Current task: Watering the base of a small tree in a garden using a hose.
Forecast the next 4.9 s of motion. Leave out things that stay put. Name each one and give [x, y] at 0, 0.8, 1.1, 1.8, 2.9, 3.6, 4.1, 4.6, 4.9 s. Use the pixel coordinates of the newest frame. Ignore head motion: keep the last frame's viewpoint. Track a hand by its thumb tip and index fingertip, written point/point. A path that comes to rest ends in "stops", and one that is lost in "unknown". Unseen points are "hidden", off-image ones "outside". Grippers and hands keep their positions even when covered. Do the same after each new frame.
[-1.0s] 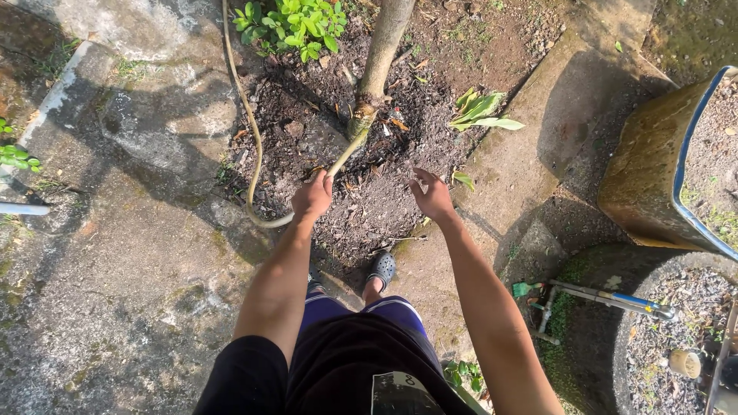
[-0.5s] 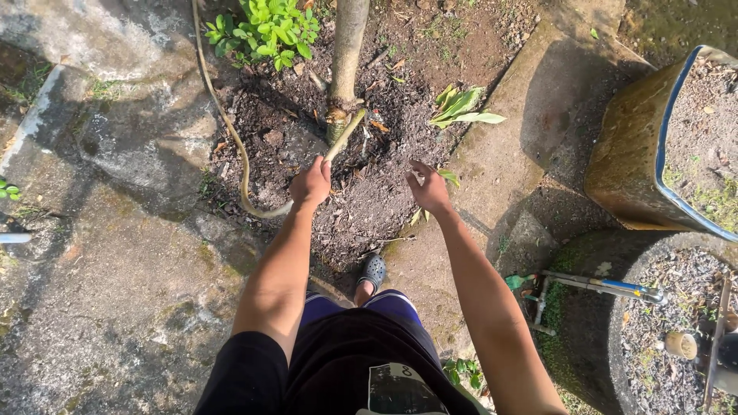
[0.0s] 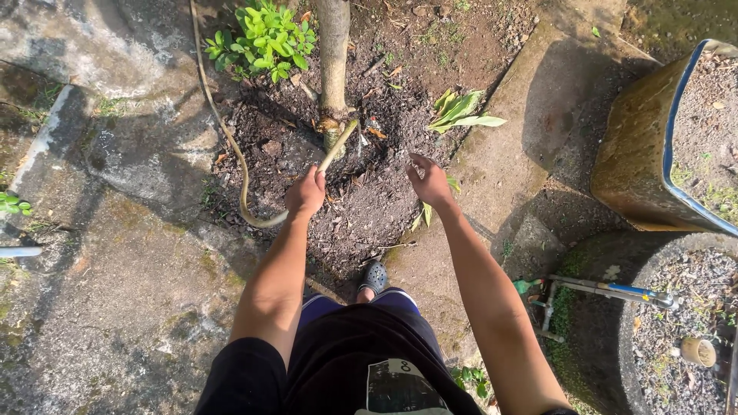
beige garden hose: [246, 171] [248, 168] [244, 171] [229, 175] [201, 175] [198, 172] [205, 179] [214, 178] [213, 175]
left hand: [320, 173]/[318, 176] [321, 167]/[318, 167] [311, 167]/[307, 167] [277, 182]/[275, 184] [230, 182]/[230, 185] [229, 167]/[231, 172] [262, 188]/[263, 191] [264, 187]/[265, 186] [251, 179]/[251, 182]
right hand: [406, 166]/[410, 152] [408, 169]/[413, 155] [399, 170]/[403, 156] [383, 177]/[388, 162] [354, 183]/[362, 168] [333, 181]/[341, 165] [343, 185]/[350, 171] [370, 194]/[378, 179] [373, 196]/[379, 182]

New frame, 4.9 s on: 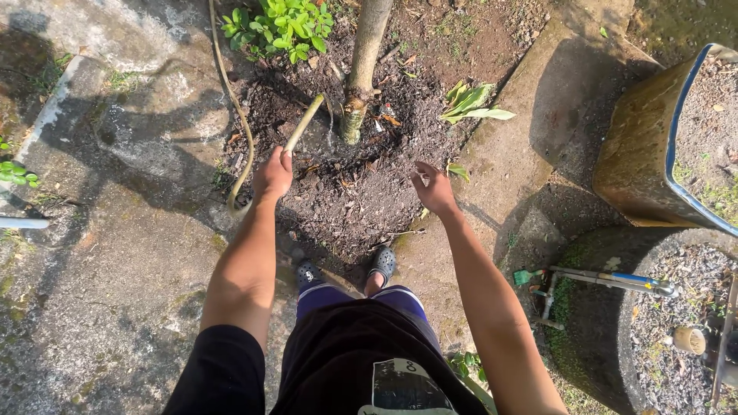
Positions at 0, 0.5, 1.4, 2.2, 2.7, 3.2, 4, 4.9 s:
beige garden hose: [250, 146] [251, 150] [248, 153] [240, 154] [244, 147] [249, 153] [303, 142] [223, 147]
left hand: [288, 153]/[285, 156] [288, 163]/[286, 162] [286, 170]/[284, 174] [287, 183]/[284, 185] [299, 152]/[298, 157] [319, 172]/[317, 175] [376, 163]/[371, 166] [254, 201]/[249, 197]
right hand: [411, 174]/[415, 161] [400, 176]/[403, 162] [346, 166]/[348, 151] [295, 159]/[308, 133] [303, 127]/[308, 98] [324, 151]/[325, 134] [384, 139]/[397, 117] [252, 191]/[255, 192]

